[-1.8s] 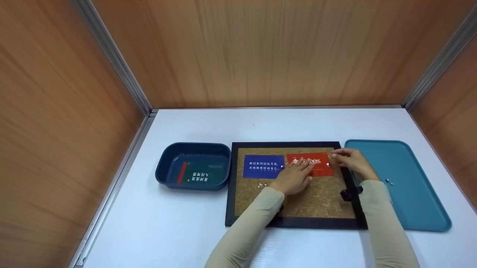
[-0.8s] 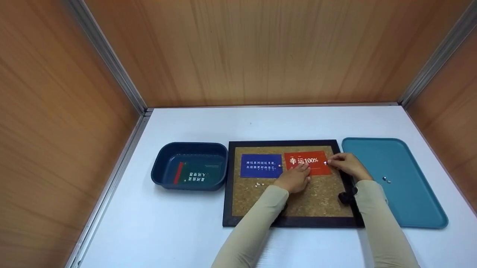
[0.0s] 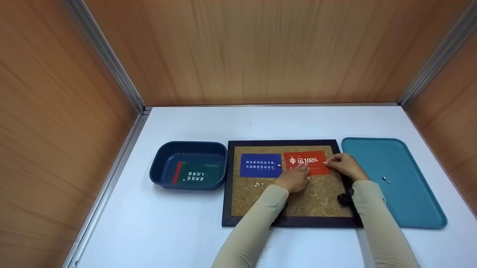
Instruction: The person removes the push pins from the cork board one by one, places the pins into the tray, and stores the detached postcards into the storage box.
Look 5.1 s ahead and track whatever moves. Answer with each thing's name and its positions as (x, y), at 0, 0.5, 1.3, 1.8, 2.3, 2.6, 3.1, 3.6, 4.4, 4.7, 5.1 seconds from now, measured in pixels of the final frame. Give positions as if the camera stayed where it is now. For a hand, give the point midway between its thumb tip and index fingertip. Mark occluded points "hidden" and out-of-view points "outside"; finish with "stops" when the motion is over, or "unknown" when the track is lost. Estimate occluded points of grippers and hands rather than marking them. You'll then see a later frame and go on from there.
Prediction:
silver push pin: (325, 163) (324, 163) (325, 163) (329, 163) (341, 160) (351, 159) (366, 163) (378, 169) (383, 175) stops
right hand: (323, 164) (323, 164) (323, 164) (326, 162) (339, 160) (349, 159) (364, 162) (377, 170) (383, 175) stops

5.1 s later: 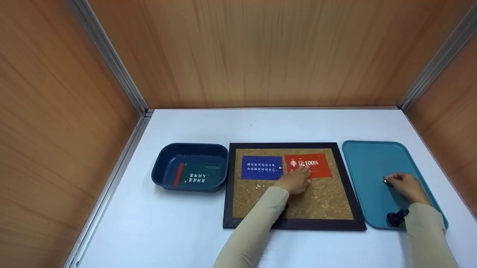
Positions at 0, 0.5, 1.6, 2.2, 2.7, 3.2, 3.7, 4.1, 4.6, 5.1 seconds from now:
right hand: (384, 180) (385, 180) (366, 157) (348, 152) (337, 151) (332, 151) (330, 152) (330, 153) (328, 154) (324, 157)

